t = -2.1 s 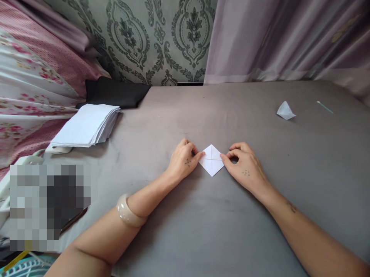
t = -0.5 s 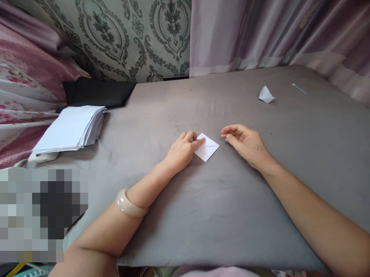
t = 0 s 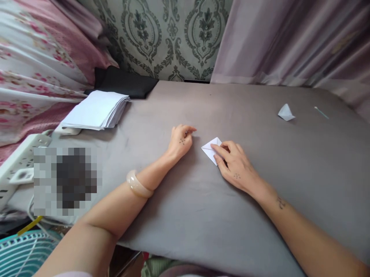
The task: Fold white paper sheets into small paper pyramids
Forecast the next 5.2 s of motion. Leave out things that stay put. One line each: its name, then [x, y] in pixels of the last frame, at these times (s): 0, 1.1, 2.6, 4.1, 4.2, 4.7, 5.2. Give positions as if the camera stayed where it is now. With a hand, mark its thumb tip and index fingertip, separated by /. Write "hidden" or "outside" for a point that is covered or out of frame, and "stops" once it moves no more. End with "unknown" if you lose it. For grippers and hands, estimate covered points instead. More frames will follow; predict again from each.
white folded paper: [213, 150] [214, 151] [215, 154] [219, 142] [220, 143] [213, 147] [212, 145]
left hand: [189, 135]/[197, 132] [202, 148]/[212, 150] [208, 149]/[211, 139] [210, 141]/[212, 142] [211, 143]/[212, 144] [206, 150]/[206, 152] [205, 146]/[201, 151]
right hand: [217, 156]/[211, 146] [213, 159]/[210, 150] [223, 150]/[220, 143] [224, 143]/[223, 140] [227, 144]/[221, 144] [222, 152]/[218, 155] [224, 148]/[224, 153]

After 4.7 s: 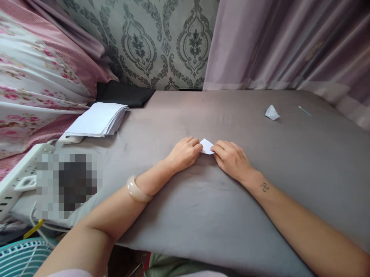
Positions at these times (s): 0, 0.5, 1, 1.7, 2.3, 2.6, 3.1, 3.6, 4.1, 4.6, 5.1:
left hand: [200, 150]/[200, 152] [199, 146]/[195, 152] [198, 146]/[195, 150] [199, 145]/[206, 142] [198, 147]/[207, 145] [198, 148]/[207, 145] [198, 147]/[207, 145] [188, 137]/[193, 133] [188, 137]/[194, 134] [194, 144]/[200, 144] [195, 147]/[199, 147]
right hand: [214, 151]/[211, 154] [216, 147]/[217, 152] [215, 146]/[219, 152] [219, 144]/[221, 153] [218, 148]/[223, 154] [219, 148]/[223, 149] [216, 148]/[208, 146] [202, 158]/[196, 149] [197, 160]/[194, 150] [199, 160]/[193, 149] [208, 159]/[201, 148]

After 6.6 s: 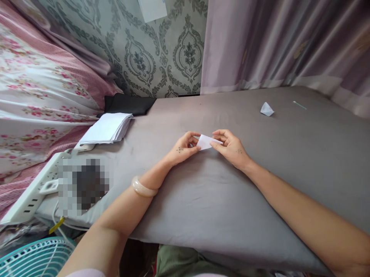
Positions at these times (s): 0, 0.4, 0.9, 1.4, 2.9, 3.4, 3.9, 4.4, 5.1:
white folded paper: [206, 142] [207, 142] [204, 135] [205, 137] [208, 141] [206, 141] [206, 140] [211, 147] [209, 150]
left hand: [202, 148]/[202, 139] [205, 142]/[203, 144] [204, 142]/[204, 141] [205, 142]/[206, 139] [207, 144]/[203, 143] [206, 144]/[203, 130] [202, 138]/[200, 140] [210, 152]/[208, 149] [206, 146]/[202, 146]
right hand: [211, 144]/[213, 136] [215, 136]/[216, 129] [215, 139]/[209, 135] [210, 141]/[210, 140] [212, 141]/[213, 143] [211, 140]/[215, 133] [213, 136]/[211, 138] [213, 137]/[211, 141] [212, 146]/[212, 150]

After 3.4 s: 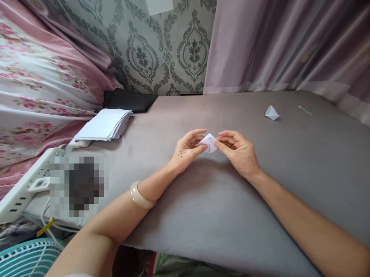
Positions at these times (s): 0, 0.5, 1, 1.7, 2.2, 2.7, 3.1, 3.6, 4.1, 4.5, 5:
white folded paper: [209, 143] [209, 142] [214, 149] [212, 153] stops
left hand: [210, 147]/[206, 132] [206, 140]/[202, 141] [214, 155]/[211, 152] [208, 149]/[205, 148] [208, 153]/[212, 155] [207, 158]/[207, 156] [206, 153]/[204, 155] [203, 150]/[202, 153] stops
right hand: [215, 143]/[219, 135] [218, 139]/[215, 140] [218, 139]/[215, 144] [215, 148]/[214, 153] [214, 149]/[207, 149] [218, 157]/[211, 155] [217, 155]/[216, 156] [218, 151]/[218, 155] [216, 150]/[219, 155] [219, 147]/[220, 155] [218, 149]/[222, 156]

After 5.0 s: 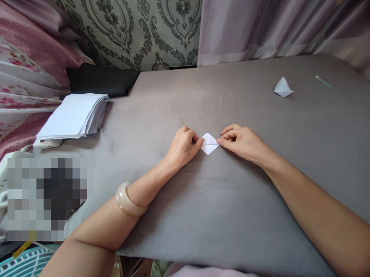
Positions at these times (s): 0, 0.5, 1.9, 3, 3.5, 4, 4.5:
white folded paper: [209, 144] [209, 144] [204, 142] [203, 142] [208, 148] [207, 132] [206, 133]
left hand: [201, 140]/[197, 144] [201, 140]/[197, 144] [191, 129]/[193, 136] [199, 150]/[202, 150] [201, 145]/[203, 142] [210, 139]/[207, 135] [199, 138]/[201, 138]
right hand: [218, 140]/[222, 147] [218, 141]/[223, 141] [205, 155]/[199, 142] [207, 144]/[204, 145] [210, 142]/[206, 141] [210, 136]/[215, 134] [216, 136]/[211, 132]

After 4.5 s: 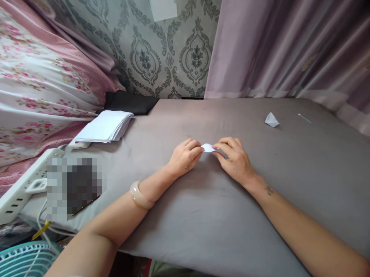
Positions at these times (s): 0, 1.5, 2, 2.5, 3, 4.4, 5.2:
white folded paper: [208, 148] [207, 154] [209, 154] [204, 152] [203, 153] [209, 156] [205, 146]
left hand: [202, 151]/[204, 152] [201, 155]/[198, 158] [201, 154]/[209, 156] [200, 154]/[205, 154] [198, 154]/[199, 154] [211, 156]/[206, 158] [205, 149]/[201, 147]
right hand: [216, 151]/[212, 148] [212, 153]/[217, 159] [220, 149]/[218, 149] [207, 164]/[206, 155] [206, 157]/[207, 158] [213, 150]/[212, 155] [214, 154]/[207, 144]

